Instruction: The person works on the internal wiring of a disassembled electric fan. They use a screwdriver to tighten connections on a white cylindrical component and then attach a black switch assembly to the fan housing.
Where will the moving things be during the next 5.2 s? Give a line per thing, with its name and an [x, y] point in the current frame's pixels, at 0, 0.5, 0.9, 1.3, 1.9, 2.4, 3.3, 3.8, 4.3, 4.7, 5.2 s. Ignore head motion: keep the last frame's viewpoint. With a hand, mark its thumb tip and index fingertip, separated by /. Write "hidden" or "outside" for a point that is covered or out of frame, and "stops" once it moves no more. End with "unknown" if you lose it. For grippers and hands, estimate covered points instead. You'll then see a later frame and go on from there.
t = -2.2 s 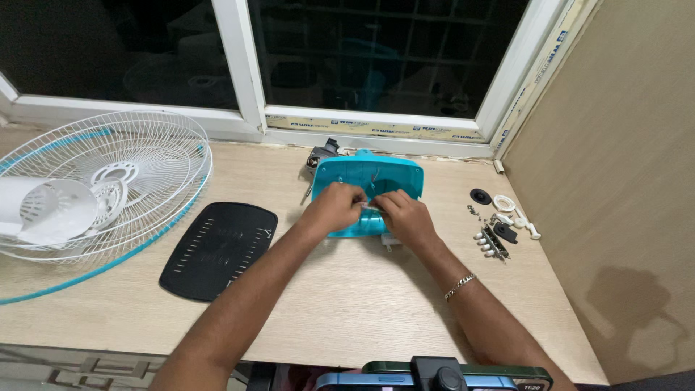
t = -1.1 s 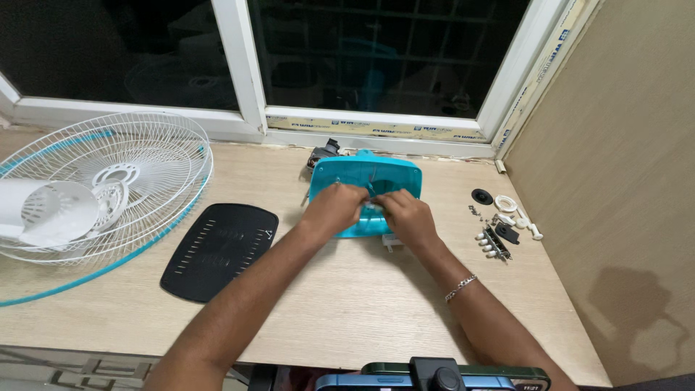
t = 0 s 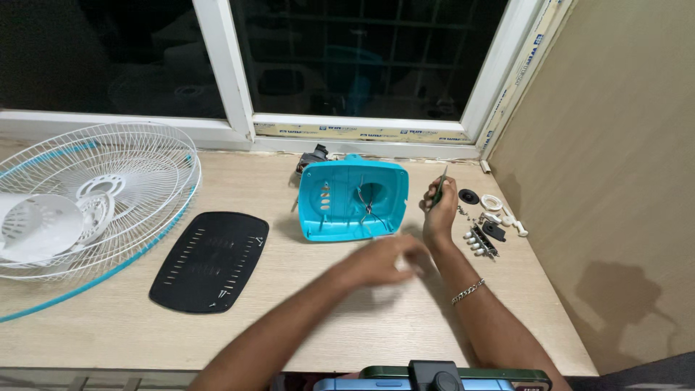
green-handled screwdriver: [439, 189] [437, 189] [427, 188] [424, 208] [423, 211] stops
white cylindrical capacitor with wires: [381, 242] [381, 242] [381, 242] [381, 242] [381, 242] [380, 240] [381, 238] [353, 236] [333, 235] [336, 240] [342, 239]
left hand: [416, 274]/[427, 253] [452, 305]/[461, 285] [454, 343]/[472, 333] [375, 242]/[392, 220] [366, 212]/[366, 210] [377, 214]/[370, 212] [344, 235]/[348, 212] [240, 241]/[240, 231] [247, 246]/[248, 233] [256, 242]/[256, 236] [257, 236]/[259, 237]
right hand: [446, 183]/[438, 186] [445, 182]/[433, 184] [430, 186]/[425, 186] [421, 207]/[425, 202] [404, 196]/[412, 195] [381, 232]/[393, 232] [387, 252]/[373, 228] [357, 248]/[347, 233] [332, 245]/[326, 224] [332, 250]/[329, 233] [338, 249]/[335, 232]

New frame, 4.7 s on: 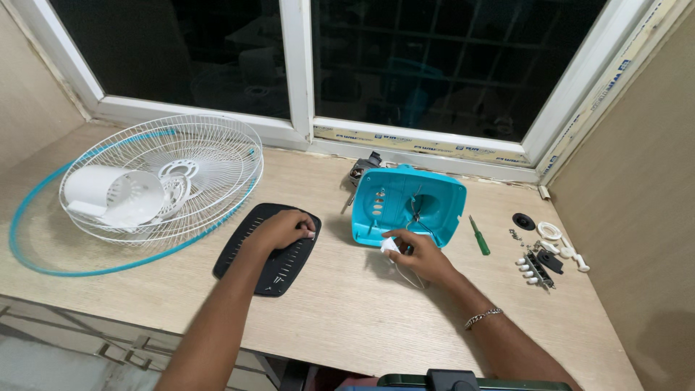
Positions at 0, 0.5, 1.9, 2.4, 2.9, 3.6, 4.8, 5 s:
white cylindrical capacitor with wires: [390, 245] [397, 245] [399, 259] [423, 264] [420, 249] [415, 245] [428, 231] [427, 230]
small metal screw: hidden [314, 231] [424, 224] [466, 250] [469, 253] [473, 257] hidden hidden
left hand: [312, 237]/[312, 231] [312, 232]/[313, 232] [421, 231]/[418, 218] [426, 280]/[425, 268] [427, 238]/[425, 230] [421, 225]/[407, 219] [419, 228]/[414, 222] [433, 243]/[425, 223]
right hand: [384, 255]/[383, 238] [391, 255]/[389, 238] [428, 225]/[421, 223] [470, 254]/[469, 249] [457, 245]/[456, 235] [406, 253]/[410, 239] [431, 230]/[437, 217] [432, 226]/[435, 217]

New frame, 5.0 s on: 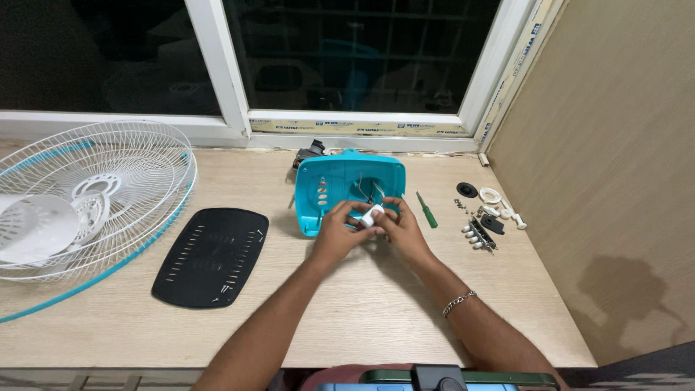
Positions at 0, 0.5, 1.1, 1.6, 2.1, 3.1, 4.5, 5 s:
white cylindrical capacitor with wires: [371, 216] [359, 199] [363, 198] [365, 189] [366, 196] [364, 195] [362, 193] [360, 201]
small metal screw: hidden hidden [408, 233] [413, 228] [419, 225] [414, 226] [385, 226] [393, 214]
left hand: [378, 228]/[369, 209] [357, 204]/[355, 191] [366, 214]/[361, 196] [356, 198]/[361, 188] [368, 215]/[366, 195] [359, 213]/[361, 200] [358, 206]/[359, 190] [357, 216]/[358, 198]
right hand: [376, 211]/[380, 201] [404, 219]/[407, 213] [416, 236]/[408, 232] [422, 230]/[414, 226] [426, 230]/[424, 224] [412, 231]/[414, 228] [390, 230]/[389, 225] [396, 217]/[397, 212]

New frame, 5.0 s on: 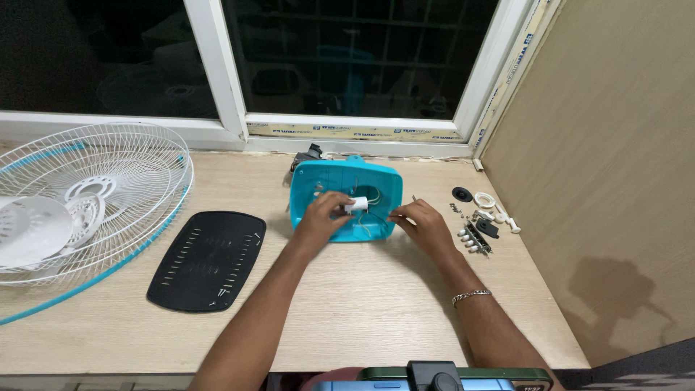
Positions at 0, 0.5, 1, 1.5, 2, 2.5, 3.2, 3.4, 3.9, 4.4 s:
teal plastic fan base housing: [345, 201] [344, 206] [344, 206] [344, 204] [347, 206] [347, 205] [347, 205] [346, 205] [360, 207] [362, 206]
small metal screw: [389, 217] [381, 215] [366, 213] [367, 210] [363, 208] [362, 209] hidden hidden hidden hidden
left hand: [353, 219]/[353, 202] [361, 214]/[356, 203] [358, 214]/[354, 203] [357, 213]/[348, 197] [357, 213]/[348, 193] [358, 215]/[351, 199] [348, 205]/[333, 191] [316, 185]/[289, 163] [332, 197]/[317, 171] [365, 209]/[362, 184]
right hand: [392, 220]/[393, 215] [386, 222]/[382, 215] [375, 224]/[369, 213] [376, 218]/[370, 211] [369, 209]/[366, 207] [369, 210]/[367, 208] [376, 209]/[369, 205] [385, 201]/[380, 198] [371, 207]/[369, 199] [378, 204]/[384, 202]

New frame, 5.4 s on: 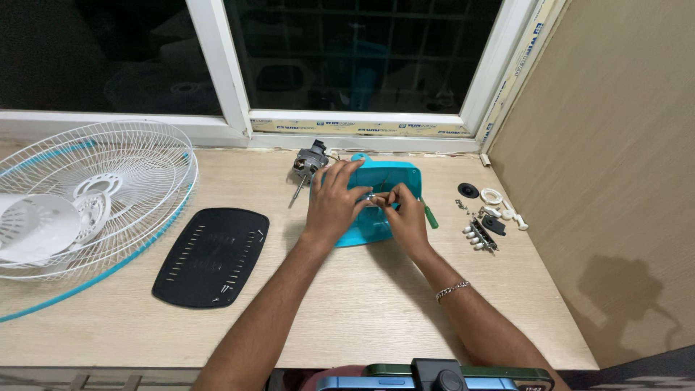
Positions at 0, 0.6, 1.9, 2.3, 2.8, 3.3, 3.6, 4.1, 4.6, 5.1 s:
green-handled screwdriver: [429, 213] [429, 213] [429, 213] [431, 217] [462, 169] [391, 197] [385, 204] [380, 212] stops
left hand: [367, 206]/[366, 194] [369, 204]/[367, 197] [368, 199]/[365, 194] [366, 198]/[364, 191] [365, 196]/[364, 188] [364, 194]/[361, 187] [361, 193]/[356, 186] [366, 197]/[363, 191] stops
right hand: [383, 199]/[390, 203] [377, 196]/[392, 200] [428, 205]/[446, 198] [429, 219]/[438, 217] [462, 170]/[468, 164] [394, 197]/[404, 191] [388, 207]/[397, 199] [376, 210]/[391, 209] stops

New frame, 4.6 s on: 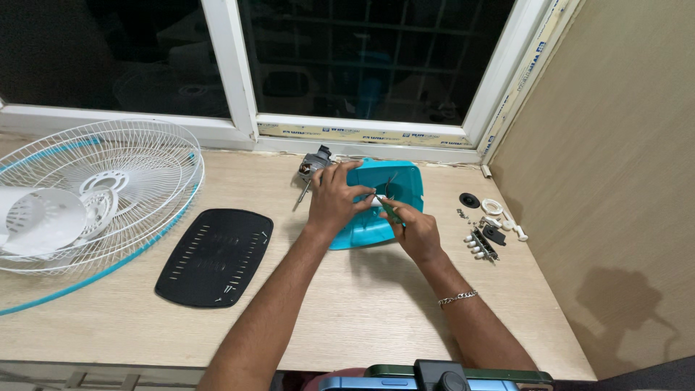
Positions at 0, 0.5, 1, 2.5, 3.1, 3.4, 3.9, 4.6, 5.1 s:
right hand: [383, 214]/[398, 211] [380, 215]/[397, 212] [378, 217]/[394, 212] [375, 229]/[366, 222] [380, 219]/[378, 209] [381, 215]/[379, 206] [385, 206]/[383, 196] [381, 213]/[378, 204] [384, 220]/[380, 215]

